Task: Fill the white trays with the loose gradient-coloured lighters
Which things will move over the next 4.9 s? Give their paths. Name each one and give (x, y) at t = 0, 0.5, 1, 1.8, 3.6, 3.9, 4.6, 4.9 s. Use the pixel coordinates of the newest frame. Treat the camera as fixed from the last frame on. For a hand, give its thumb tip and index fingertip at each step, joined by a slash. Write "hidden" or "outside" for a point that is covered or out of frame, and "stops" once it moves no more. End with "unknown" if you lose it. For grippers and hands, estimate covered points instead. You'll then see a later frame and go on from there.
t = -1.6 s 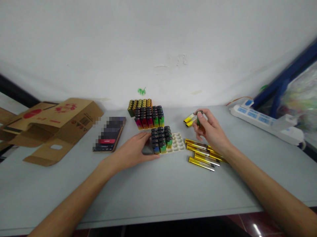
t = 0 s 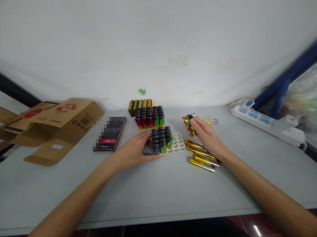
green gradient lighter: (192, 125) (174, 143) (170, 147) stops
gold-silver gradient lighter: (196, 145) (196, 145) (195, 144) (194, 144) (199, 124) (192, 127) (177, 132) (175, 133)
right hand: (189, 120)/(183, 126) (170, 145)/(174, 140) (167, 150)/(172, 150) (198, 147)/(200, 147) (191, 122)/(201, 134) unknown

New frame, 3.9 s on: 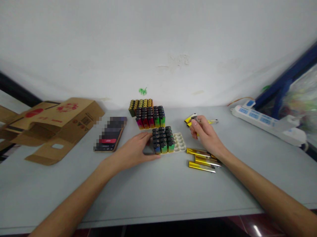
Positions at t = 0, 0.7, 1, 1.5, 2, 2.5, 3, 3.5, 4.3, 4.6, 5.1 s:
gold-silver gradient lighter: (194, 126) (178, 132) (176, 133) stops
gold-silver gradient lighter: (198, 153) (198, 153) (198, 153) (198, 153) (198, 153) (193, 140) (187, 136) (199, 127) (198, 127) (197, 127) (184, 135)

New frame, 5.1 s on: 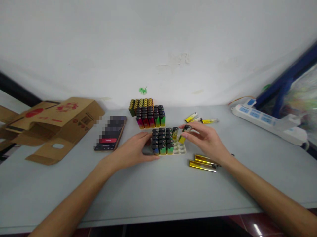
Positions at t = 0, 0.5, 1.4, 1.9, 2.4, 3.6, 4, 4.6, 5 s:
gold-silver gradient lighter: (184, 134) (177, 134) stops
gold-silver gradient lighter: (207, 161) (207, 161) (208, 160) (197, 145) (203, 124) (198, 127) (195, 129) (179, 138) (179, 138)
right hand: (182, 134)/(179, 131) (176, 138)/(175, 135) (208, 162)/(207, 157) (197, 147)/(197, 146) (198, 123)/(198, 124) (190, 127)/(200, 139) (189, 125)/(190, 130) (180, 139)/(177, 132) (179, 140)/(180, 135)

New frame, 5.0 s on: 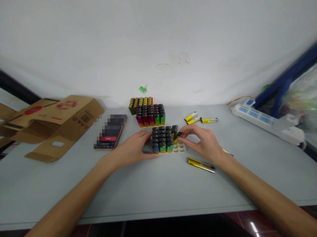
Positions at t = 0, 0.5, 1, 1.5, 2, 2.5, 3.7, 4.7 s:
gold-silver gradient lighter: (202, 165) (202, 165) (200, 164) (191, 134) (194, 132) (200, 124) (184, 135) (177, 141)
right hand: (179, 139)/(180, 134) (176, 143)/(178, 138) (199, 171)/(199, 163) (189, 138)/(186, 135) (189, 127)/(187, 140) (189, 123)/(206, 138) (184, 132)/(185, 130) (179, 146)/(180, 143)

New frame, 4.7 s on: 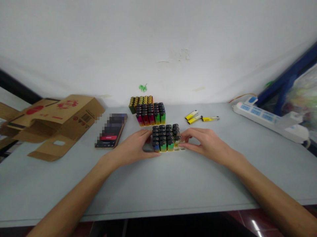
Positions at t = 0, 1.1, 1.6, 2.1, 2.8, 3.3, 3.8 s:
gold-silver gradient lighter: hidden (207, 139) (202, 127) (200, 118) (197, 121) (205, 120) (196, 122)
gold-silver gradient lighter: hidden (205, 142) (199, 129) (195, 127) stops
right hand: (179, 145)/(181, 141) (203, 146)/(213, 145) (196, 132)/(200, 137) (196, 121)/(193, 115) (194, 120)/(194, 130) (196, 118)/(209, 133) (194, 120)/(193, 123)

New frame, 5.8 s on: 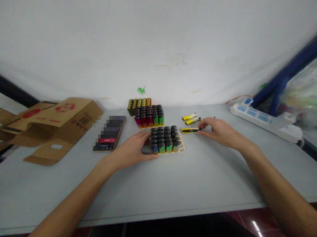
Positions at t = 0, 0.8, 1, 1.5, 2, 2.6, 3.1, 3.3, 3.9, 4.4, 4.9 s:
gold-silver gradient lighter: (192, 130) (199, 125) (200, 124) (201, 124) (194, 128) (182, 132) (180, 135) stops
gold-silver gradient lighter: (210, 120) (210, 120) (210, 120) (210, 120) (210, 120) (210, 120) (210, 120) (207, 121) (208, 118) (199, 124) (200, 121)
right hand: (198, 132)/(198, 130) (196, 118)/(193, 119) (196, 119)/(198, 131) (193, 125)/(203, 134) (188, 124)/(185, 128) (181, 134)/(177, 132) (185, 134)/(181, 129) (205, 120)/(198, 116) (205, 120)/(204, 113) (196, 120)/(194, 120) (195, 119)/(201, 131)

